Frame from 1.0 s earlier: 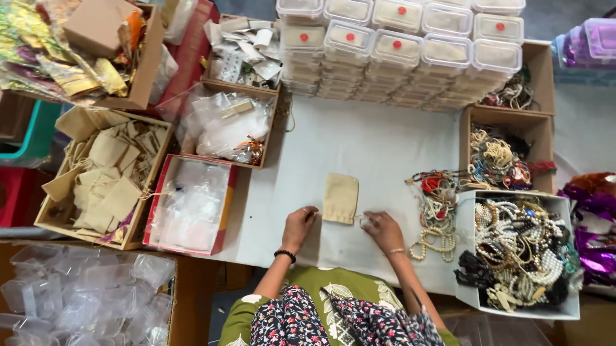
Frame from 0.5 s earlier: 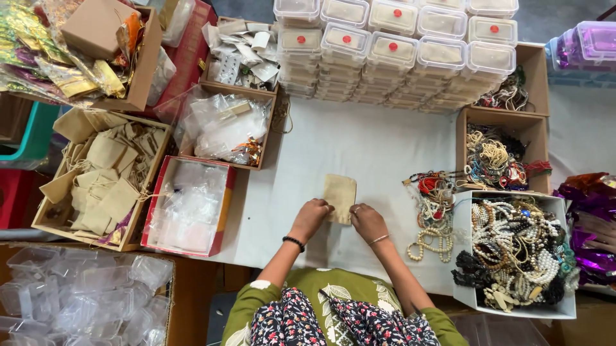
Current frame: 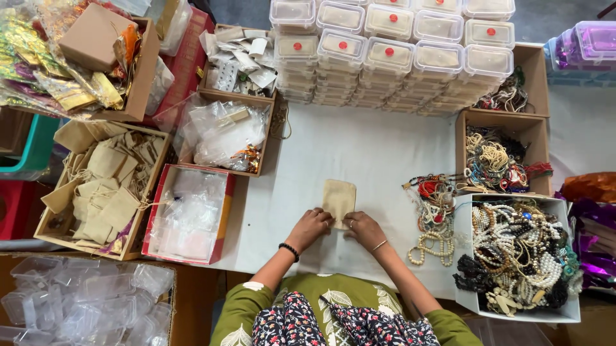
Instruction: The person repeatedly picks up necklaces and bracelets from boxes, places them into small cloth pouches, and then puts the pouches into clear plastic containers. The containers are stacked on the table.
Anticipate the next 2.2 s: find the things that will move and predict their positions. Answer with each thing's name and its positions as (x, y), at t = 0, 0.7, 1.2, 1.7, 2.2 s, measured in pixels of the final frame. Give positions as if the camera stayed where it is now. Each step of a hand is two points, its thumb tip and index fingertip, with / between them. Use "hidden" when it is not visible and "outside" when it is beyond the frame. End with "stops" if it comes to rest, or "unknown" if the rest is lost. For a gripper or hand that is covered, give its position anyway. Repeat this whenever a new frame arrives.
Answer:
beige cloth drawstring pouch: (339, 202) (340, 203) (340, 201) (342, 204) (321, 209)
left hand: (328, 230)/(332, 221) (327, 221)/(330, 211) (326, 194)/(321, 194) (337, 204)/(324, 195) (317, 221)/(311, 213)
right hand: (345, 232)/(344, 221) (353, 223)/(350, 215) (353, 197)/(355, 199) (354, 196)/(360, 200) (326, 206)/(330, 198)

